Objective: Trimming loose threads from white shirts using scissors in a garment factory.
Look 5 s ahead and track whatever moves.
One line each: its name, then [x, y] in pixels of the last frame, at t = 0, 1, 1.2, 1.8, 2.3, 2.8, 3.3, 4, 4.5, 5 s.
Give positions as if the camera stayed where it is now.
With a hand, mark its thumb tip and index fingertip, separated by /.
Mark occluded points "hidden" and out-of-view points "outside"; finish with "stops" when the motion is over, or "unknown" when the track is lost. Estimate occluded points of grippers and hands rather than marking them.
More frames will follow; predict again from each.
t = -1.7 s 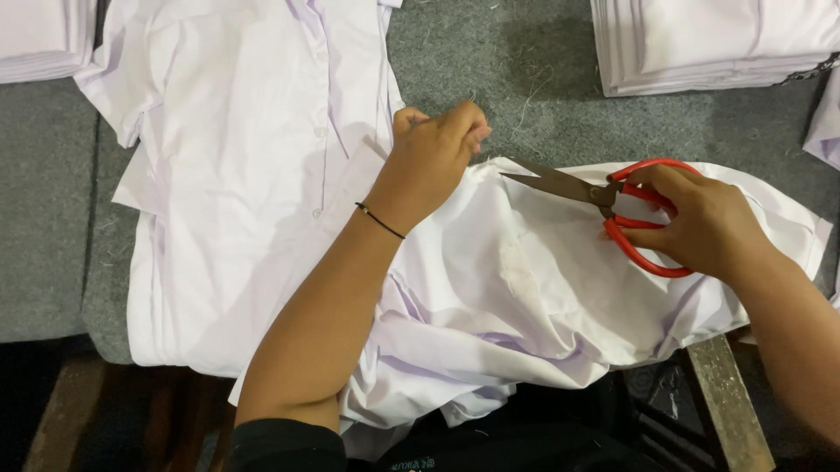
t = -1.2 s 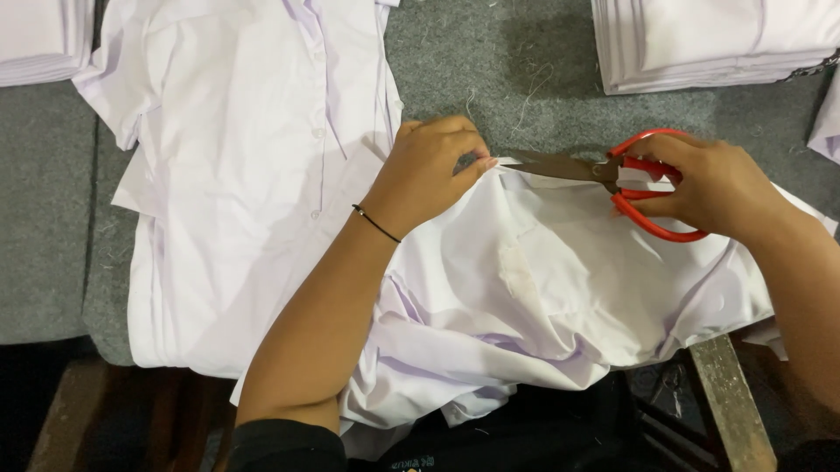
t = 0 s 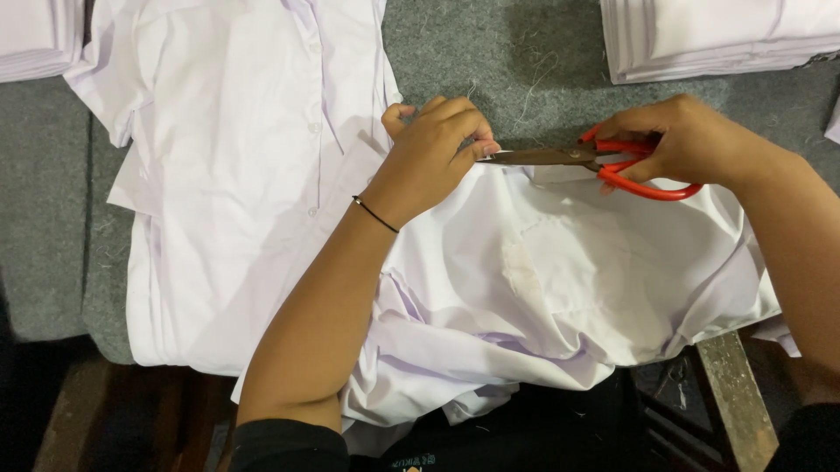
red-handled scissors: [587, 156] [586, 158] [586, 158] [608, 140] [607, 155] [610, 169] [619, 173] [618, 172] [611, 173] [604, 176]
left hand: [489, 141]/[481, 158] [492, 139]/[480, 159] [485, 131]/[482, 147] [498, 145]/[501, 139] [486, 150]/[486, 162] [475, 140]/[489, 153] [467, 164]/[483, 182] [474, 137]/[474, 160] [464, 163]/[471, 182] [457, 157]/[468, 170]
right hand: [612, 180]/[597, 150] [611, 184]/[600, 151] [615, 182]/[601, 149] [621, 185]/[619, 135] [623, 191]/[610, 141] [636, 201]/[621, 154] [641, 208]/[626, 157] [639, 210]/[625, 158] [634, 207]/[621, 162] [627, 212]/[631, 154]

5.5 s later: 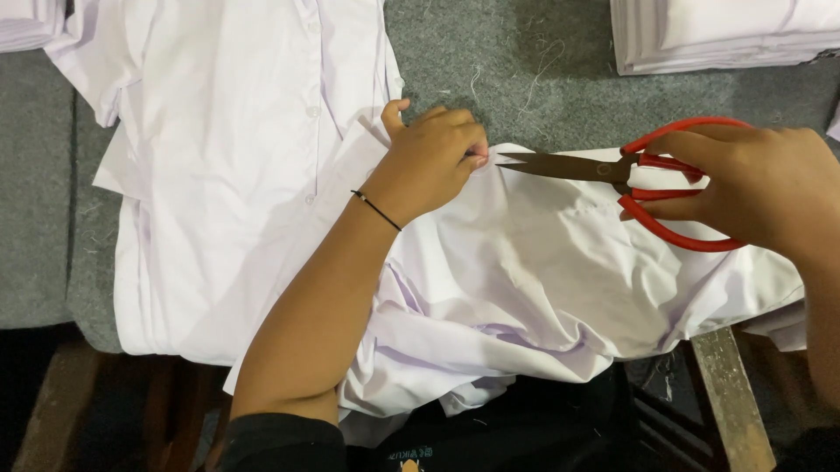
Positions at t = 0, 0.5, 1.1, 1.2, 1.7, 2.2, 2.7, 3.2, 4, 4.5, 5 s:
red-handled scissors: [619, 172] [614, 168] [604, 166] [603, 165] [599, 165] [597, 151] [573, 83] [557, 77] [564, 79] stops
left hand: [469, 152]/[473, 172] [472, 150]/[475, 164] [464, 149]/[470, 170] [464, 147]/[470, 167] [466, 148]/[475, 157] [454, 133]/[468, 146] [412, 139]/[412, 140] [406, 185]/[423, 153] [391, 183]/[421, 157] [408, 190]/[431, 161] [381, 151]/[410, 147]
right hand: [635, 204]/[651, 147] [627, 192]/[666, 153] [618, 194]/[656, 151] [615, 194]/[653, 146] [605, 194]/[636, 139] [600, 180]/[657, 139] [571, 116]/[612, 86] [570, 113]/[587, 78] [530, 172]/[521, 157] [615, 138]/[617, 147] [644, 150]/[644, 163]

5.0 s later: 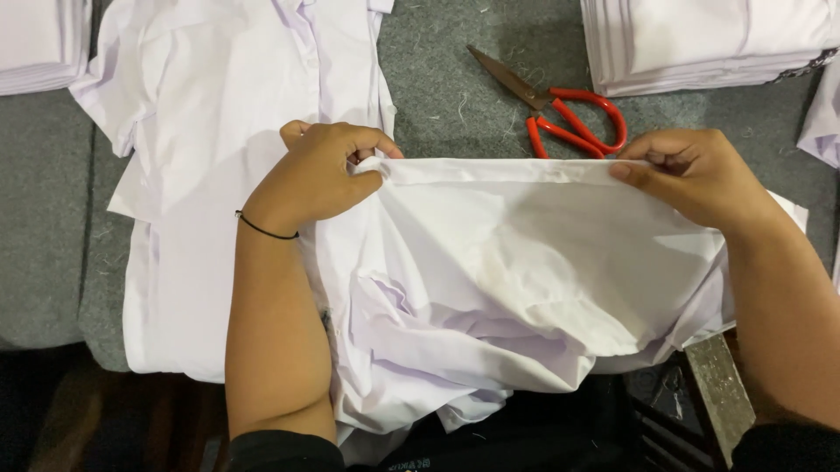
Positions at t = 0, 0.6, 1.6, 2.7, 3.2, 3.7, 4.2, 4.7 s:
crumpled white shirt: [509, 279] [536, 279] [531, 283] [527, 282] stops
left hand: [372, 173]/[399, 169] [501, 180]/[504, 124] [523, 172]/[528, 173] [532, 187]/[527, 177] [522, 181]/[513, 175] [520, 181]/[514, 175] [527, 186]/[526, 176] [542, 178]/[541, 161]
right hand: [616, 167]/[617, 179] [580, 145]/[580, 145] [545, 176]/[547, 164] [542, 165]/[542, 163] [537, 162]/[537, 159] [535, 162]/[535, 160] [540, 165]/[545, 133] [548, 149]/[553, 133]

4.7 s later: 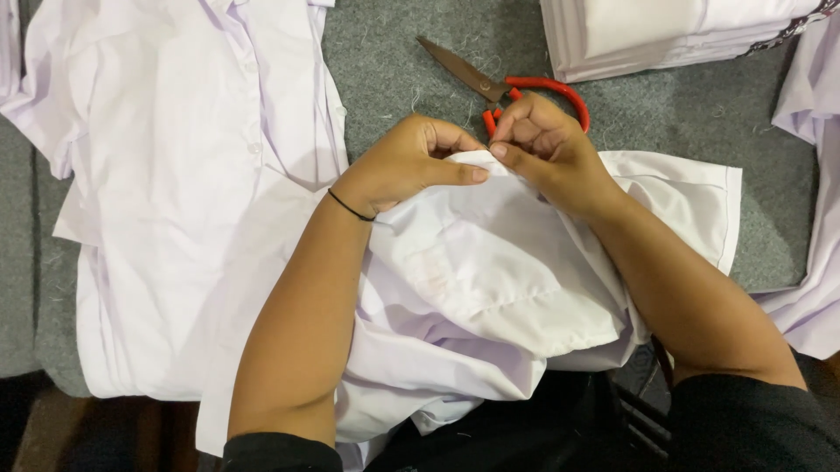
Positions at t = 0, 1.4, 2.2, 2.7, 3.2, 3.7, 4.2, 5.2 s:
left hand: [488, 181]/[490, 161] [468, 148]/[480, 152] [483, 189]/[485, 172] [478, 183]/[485, 177] [477, 181]/[485, 176] [475, 177]/[480, 176] [475, 179]/[479, 170] [500, 186]/[494, 152]
right hand: [496, 147]/[499, 131] [485, 154]/[482, 158] [493, 188]/[492, 177] [495, 195]/[490, 187] [495, 188]/[489, 187] [497, 179]/[488, 178] [490, 187]/[490, 170] [500, 172]/[501, 172]

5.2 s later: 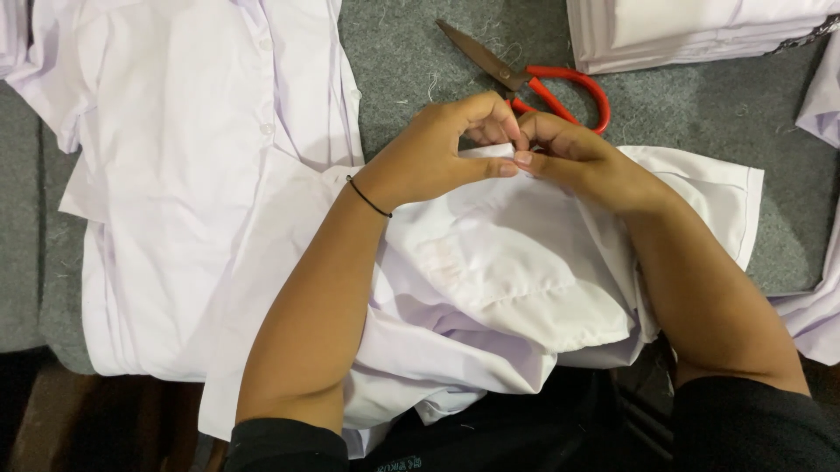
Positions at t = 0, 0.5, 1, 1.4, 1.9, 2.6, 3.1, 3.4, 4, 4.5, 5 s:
red-handled scissors: [520, 83] [520, 83] [527, 80] [633, 18] [596, 298] [598, 278] [599, 272] [597, 273] [598, 273] stops
left hand: [521, 174]/[516, 139] [508, 159]/[514, 145] [511, 161]/[528, 156] [511, 172]/[528, 152] [512, 169]/[529, 148] [514, 170]/[535, 150] [519, 153]/[536, 146] [518, 152]/[534, 146] [519, 151]/[523, 144] [522, 156]/[526, 146] [520, 153]/[518, 141]
right hand: [519, 161]/[520, 161] [556, 107]/[568, 101] [555, 122]/[559, 98] [622, 94]/[623, 69] [680, 366]/[608, 292] [690, 334]/[612, 341] [710, 331]/[612, 337] [713, 327]/[606, 336] [717, 333]/[609, 335] [722, 325]/[599, 322] [691, 340]/[586, 286]

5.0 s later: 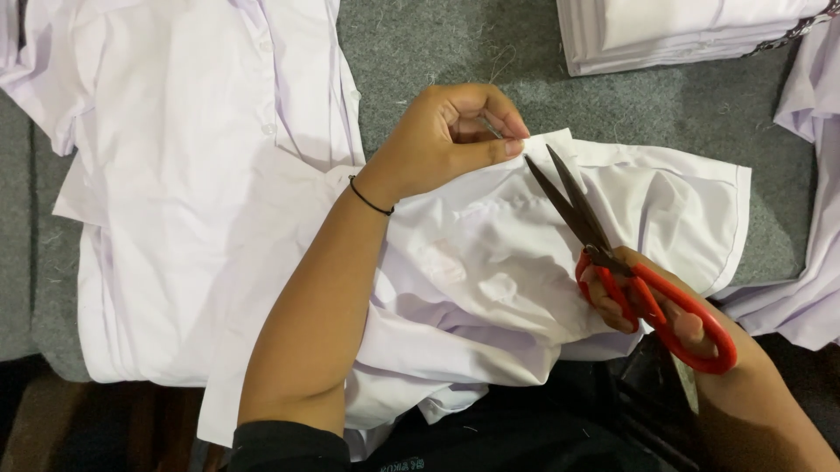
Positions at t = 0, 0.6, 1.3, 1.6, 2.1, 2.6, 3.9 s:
left hand: [522, 149]/[521, 138] [521, 148]/[523, 134] [513, 146]/[521, 132] [521, 151]/[520, 144] [516, 155]/[508, 132] [516, 159]/[509, 135] [520, 161]/[520, 107]
right hand: [692, 322]/[586, 278] [685, 330]/[585, 276] [659, 337]/[591, 276] [665, 337]/[602, 264] [662, 339]/[600, 267] [664, 339]/[594, 276] [737, 299]/[587, 275]

